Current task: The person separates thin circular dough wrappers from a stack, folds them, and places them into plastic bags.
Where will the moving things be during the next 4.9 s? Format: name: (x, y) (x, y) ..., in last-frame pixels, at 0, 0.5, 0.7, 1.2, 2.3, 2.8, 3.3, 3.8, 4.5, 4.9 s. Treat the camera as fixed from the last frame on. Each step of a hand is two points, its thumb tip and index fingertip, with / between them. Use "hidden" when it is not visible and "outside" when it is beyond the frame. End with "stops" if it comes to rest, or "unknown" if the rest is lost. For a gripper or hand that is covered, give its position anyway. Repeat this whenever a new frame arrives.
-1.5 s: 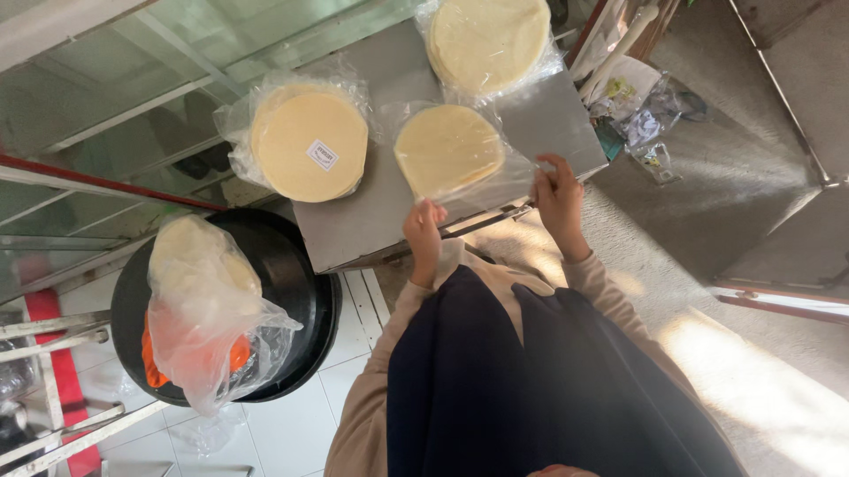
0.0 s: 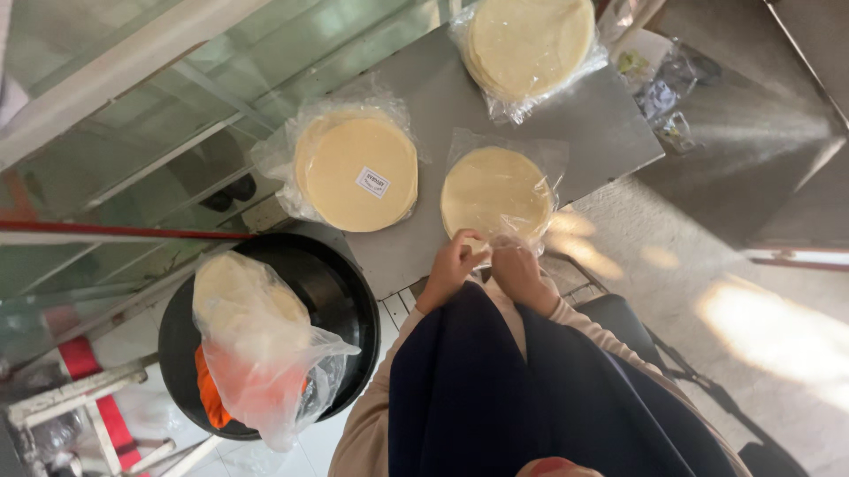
round dough wrappers in clear plastic bag: (497, 196) (478, 185) (473, 180) (480, 174) (502, 142) (492, 143) (506, 146) (503, 149) (488, 143) (480, 162)
left hand: (480, 253)/(477, 241) (470, 256)/(483, 246) (449, 228)/(454, 218) (444, 146)/(436, 150) (449, 146)/(440, 150) (451, 151)/(436, 140) (499, 229)/(508, 196) (505, 216)/(512, 205) (445, 183)/(453, 181) (430, 182)/(423, 171)
right hand: (498, 259)/(498, 253) (485, 195)/(505, 170) (488, 170)/(528, 146) (507, 143)/(513, 137) (450, 175)/(448, 148) (500, 138)/(519, 110) (549, 211)/(561, 192) (573, 184)/(585, 162) (535, 195)/(536, 187) (531, 199)/(534, 192)

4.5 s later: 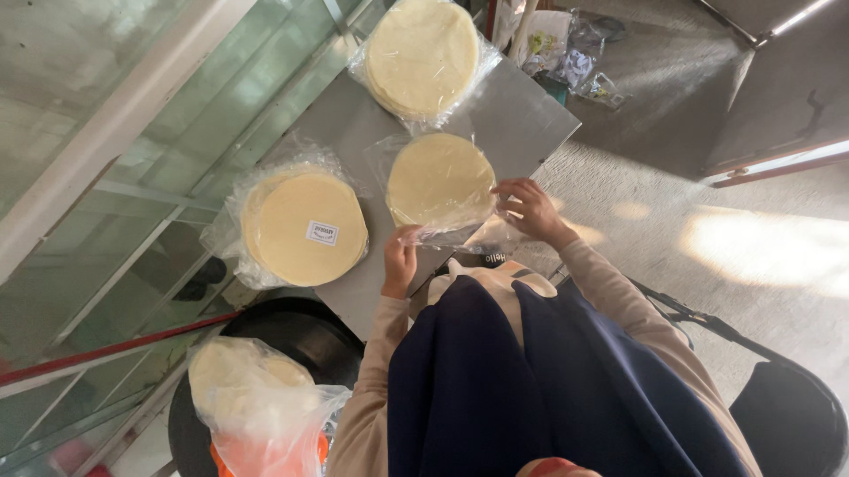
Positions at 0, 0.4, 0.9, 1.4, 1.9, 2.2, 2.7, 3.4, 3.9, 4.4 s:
round dough wrappers in clear plastic bag: (440, 183) (439, 199) (426, 202) (423, 193) (449, 150) (445, 41) (425, 20) (438, 6) stops
left hand: (412, 233)/(419, 229) (400, 233)/(390, 225) (413, 250)/(399, 226) (420, 254)/(412, 221) (420, 183)/(414, 175) (394, 73)/(398, 77) (400, 63)/(369, 55) (431, 34)/(405, 11) (434, 34)/(409, 15) (331, 27)/outside
right hand: (501, 215)/(499, 208) (500, 217)/(500, 210) (468, 234)/(438, 217) (478, 221)/(455, 203) (490, 115)/(491, 112) outside outside (429, 24)/outside (430, 0)/outside unknown

